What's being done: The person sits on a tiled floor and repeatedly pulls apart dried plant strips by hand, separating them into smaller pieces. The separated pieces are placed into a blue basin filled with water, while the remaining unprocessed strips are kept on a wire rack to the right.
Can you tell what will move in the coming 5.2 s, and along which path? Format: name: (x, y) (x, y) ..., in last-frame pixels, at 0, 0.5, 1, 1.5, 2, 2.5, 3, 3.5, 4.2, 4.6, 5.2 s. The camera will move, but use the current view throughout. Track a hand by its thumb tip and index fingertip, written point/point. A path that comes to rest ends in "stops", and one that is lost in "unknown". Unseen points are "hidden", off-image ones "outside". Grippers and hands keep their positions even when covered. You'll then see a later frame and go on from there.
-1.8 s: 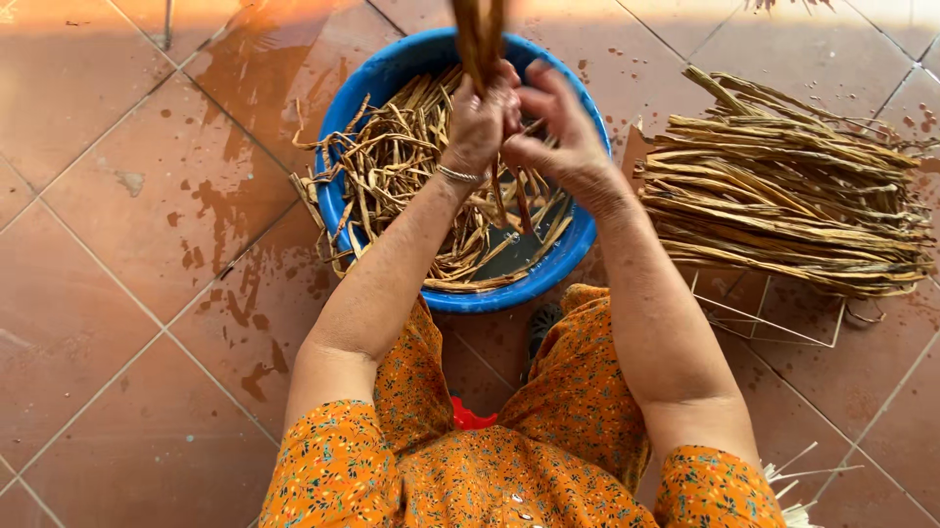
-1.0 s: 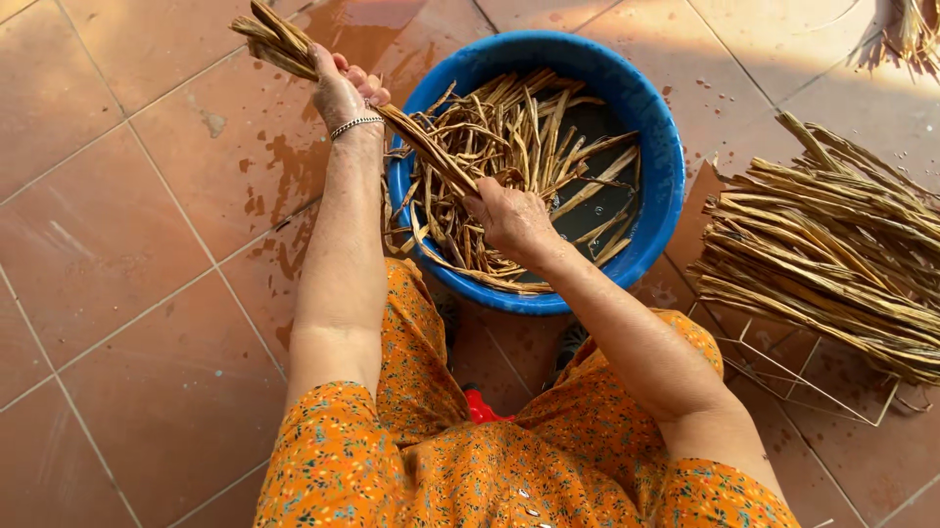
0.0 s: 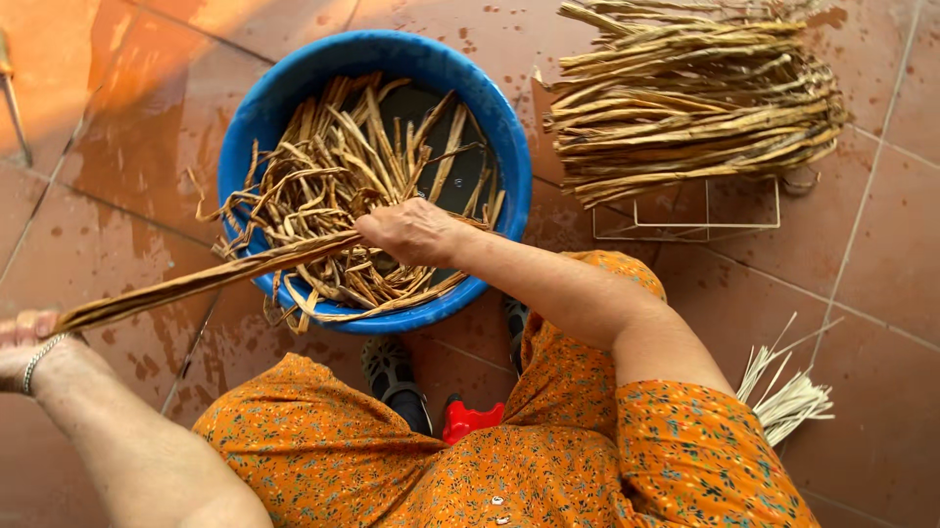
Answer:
bundle of dried plant strips: (220, 274) (258, 195) (720, 51) (713, 78) hidden hidden hidden hidden hidden hidden hidden
thin bunch of dried plant strips: hidden hidden hidden hidden hidden (438, 172) (403, 131) (407, 201) (423, 219) (440, 207) (477, 157)
left hand: outside (41, 204)/(62, 214) (524, 57)/(532, 65) (557, 86)/(562, 97) (410, 185)/(410, 176) (437, 195)/(430, 187) (385, 189)/(391, 156) (393, 158)/(398, 145) (403, 149)/(427, 162) (424, 153)/(444, 173) (474, 167)/(491, 187)
right hand: (380, 228)/(378, 228) (454, 159)/(450, 153) (878, 52)/(868, 55) (702, 192)/(702, 187) (625, 162)/(625, 155) (509, 170)/(508, 164) (435, 80)/(419, 97) (386, 128)/(375, 132) (392, 128)/(387, 143) (421, 110)/(417, 125) (485, 95)/(479, 97)

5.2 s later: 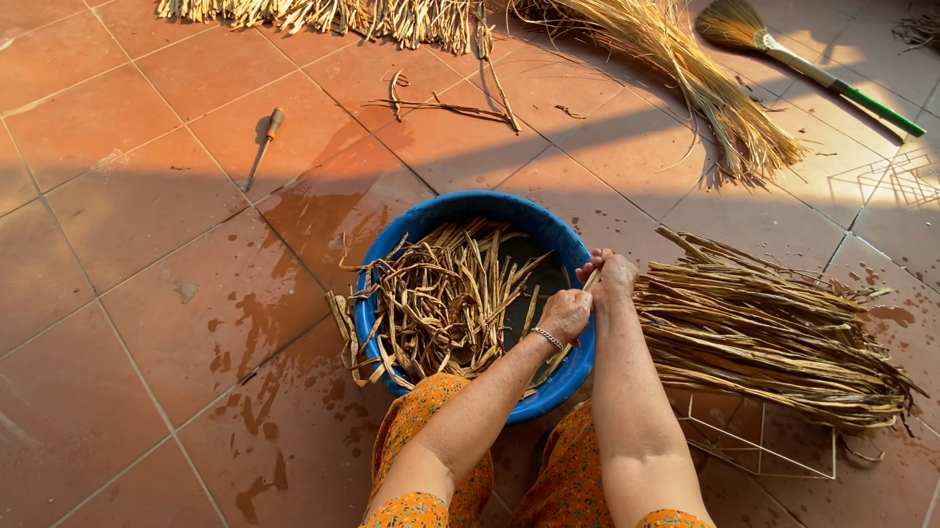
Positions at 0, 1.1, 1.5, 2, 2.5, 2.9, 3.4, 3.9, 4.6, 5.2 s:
thin bunch of dried plant strips: (585, 290) (691, 364) (695, 380) (664, 363) (614, 325) (600, 325) (584, 323) (580, 299) (575, 315) (620, 291)
left hand: (586, 293)/(591, 315) (625, 388)/(615, 396) (575, 400)/(567, 408) (491, 363)/(483, 368) (520, 349)/(516, 338) (515, 353)/(519, 346) (552, 281)/(553, 262) (549, 297)/(548, 282) (569, 271)/(572, 270) (605, 308)/(606, 315)
right hand: (603, 252)/(598, 251) (787, 325)/(786, 318) (851, 354)/(854, 344) (860, 360)/(863, 348) (664, 274)/(657, 270) (616, 274)/(607, 274) (582, 250)/(568, 262) (582, 225)/(580, 225) (578, 253)/(562, 258) (671, 233)/(660, 236)

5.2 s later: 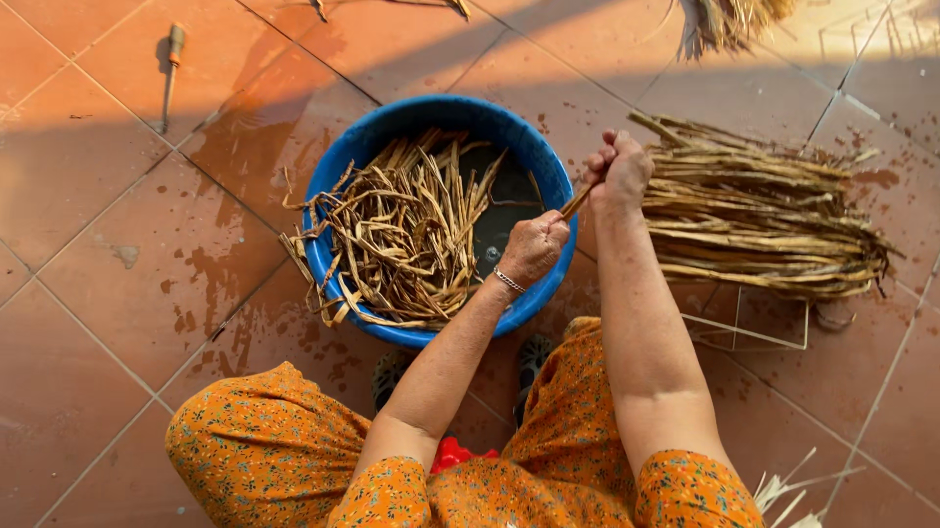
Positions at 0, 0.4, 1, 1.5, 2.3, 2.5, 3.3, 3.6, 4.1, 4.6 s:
thin bunch of dried plant strips: (576, 201) (591, 216) (625, 240) (629, 236) (600, 194) (597, 196) (506, 221) (509, 201) (562, 210) (606, 236)
left hand: (558, 222)/(561, 229) (541, 260)/(542, 265) (501, 292)/(500, 298) (443, 282)/(441, 289) (519, 290)/(515, 289) (490, 235)/(495, 234) (493, 179)/(494, 175) (503, 184)/(509, 198) (545, 233)/(546, 245) (557, 277)/(556, 288)
right hand: (628, 129)/(616, 134) (694, 141)/(681, 141) (797, 182)/(798, 174) (845, 190)/(828, 191) (701, 138)/(689, 137) (616, 116)/(608, 121) (495, 157)/(478, 157) (517, 145)/(508, 156) (601, 153)/(594, 158) (691, 181)/(690, 178)

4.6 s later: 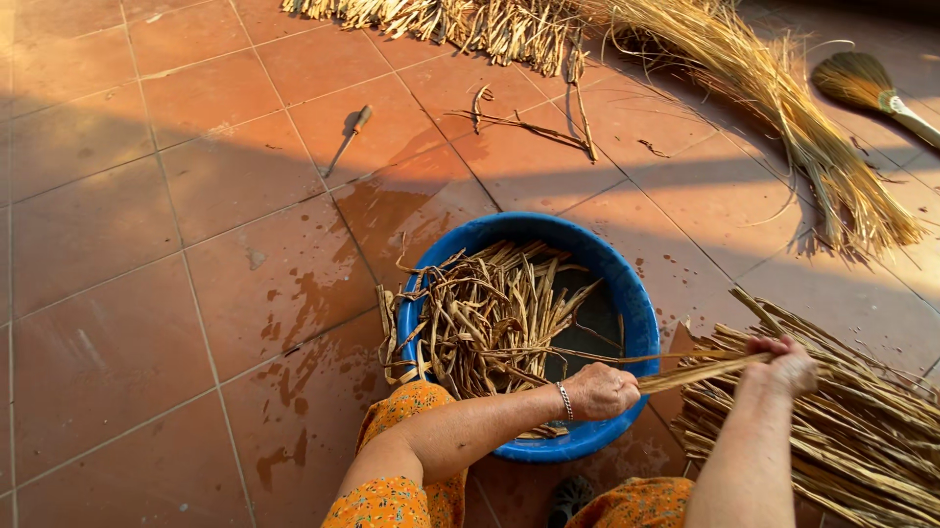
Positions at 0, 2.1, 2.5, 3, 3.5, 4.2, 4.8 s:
thin bunch of dried plant strips: (690, 370) hidden (709, 348) (649, 302) (598, 289) (642, 310) (662, 338)
left hand: (631, 392)/(626, 403) (506, 332)/(509, 328) (539, 399)/(542, 398) (622, 271)/(625, 272) (592, 272)/(596, 278) (618, 319)/(613, 334) (602, 358)/(595, 365)

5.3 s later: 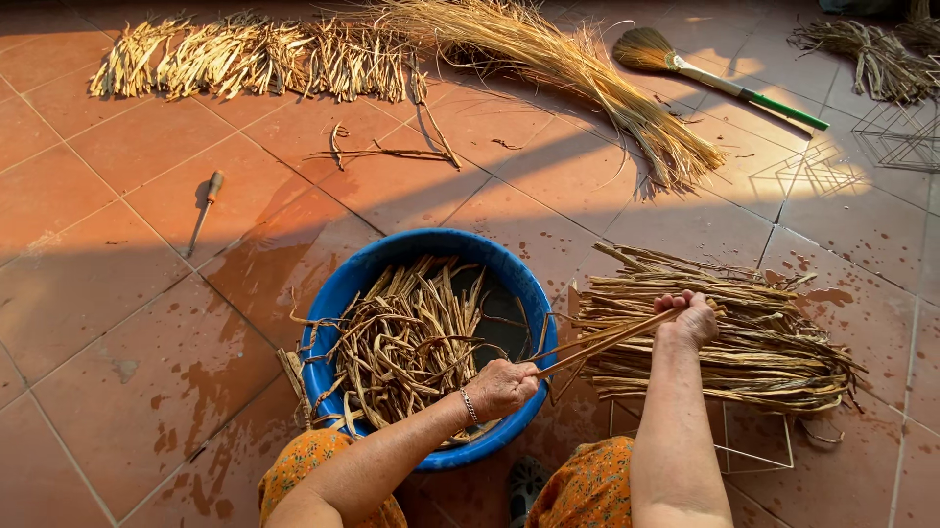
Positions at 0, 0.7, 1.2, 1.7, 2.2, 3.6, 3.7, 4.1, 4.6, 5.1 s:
thin bunch of dried plant strips: (605, 339) (622, 364) (615, 375) (586, 303) (538, 328) (496, 298) (496, 297) (531, 293) (586, 317) (629, 345)
left hand: (529, 381)/(530, 387) (482, 414)/(478, 422) (452, 418)/(447, 424) (437, 371)/(456, 357) (488, 429)/(489, 425) (488, 271)/(495, 277) (492, 275)/(497, 286) (514, 309)/(514, 318) (542, 352)/(538, 360) (542, 397)/(537, 399)
right hand: (698, 296)/(692, 297) (754, 322)/(752, 321) (785, 343)/(785, 339) (700, 261)/(678, 260) (533, 281)/(528, 286) (498, 248)/(486, 253) (505, 245)/(495, 252) (555, 245)/(544, 252) (650, 267)/(640, 271) (755, 295)/(749, 297)

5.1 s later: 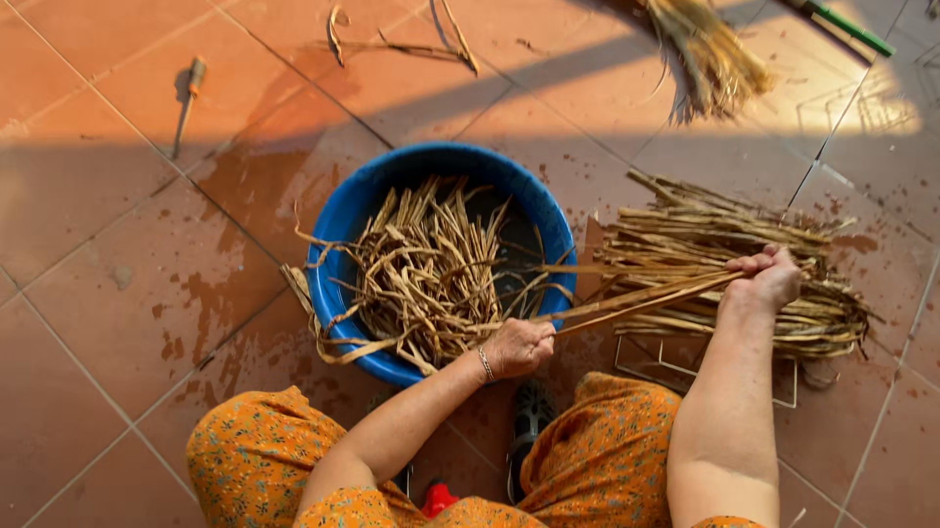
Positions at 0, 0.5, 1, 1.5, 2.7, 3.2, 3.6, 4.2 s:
thin bunch of dried plant strips: (639, 296) (661, 314) (620, 294) (572, 270) (510, 247) (542, 216) (580, 249) (634, 274)
left hand: (545, 344)/(539, 346) (501, 354)/(496, 356) (480, 353)/(483, 318) (425, 332)/(425, 325) (495, 216)/(503, 217) (535, 220)/(535, 232) (544, 283)/(545, 294) (521, 323)/(517, 332)
right hand: (781, 251)/(774, 254) (862, 294)/(847, 297) unknown

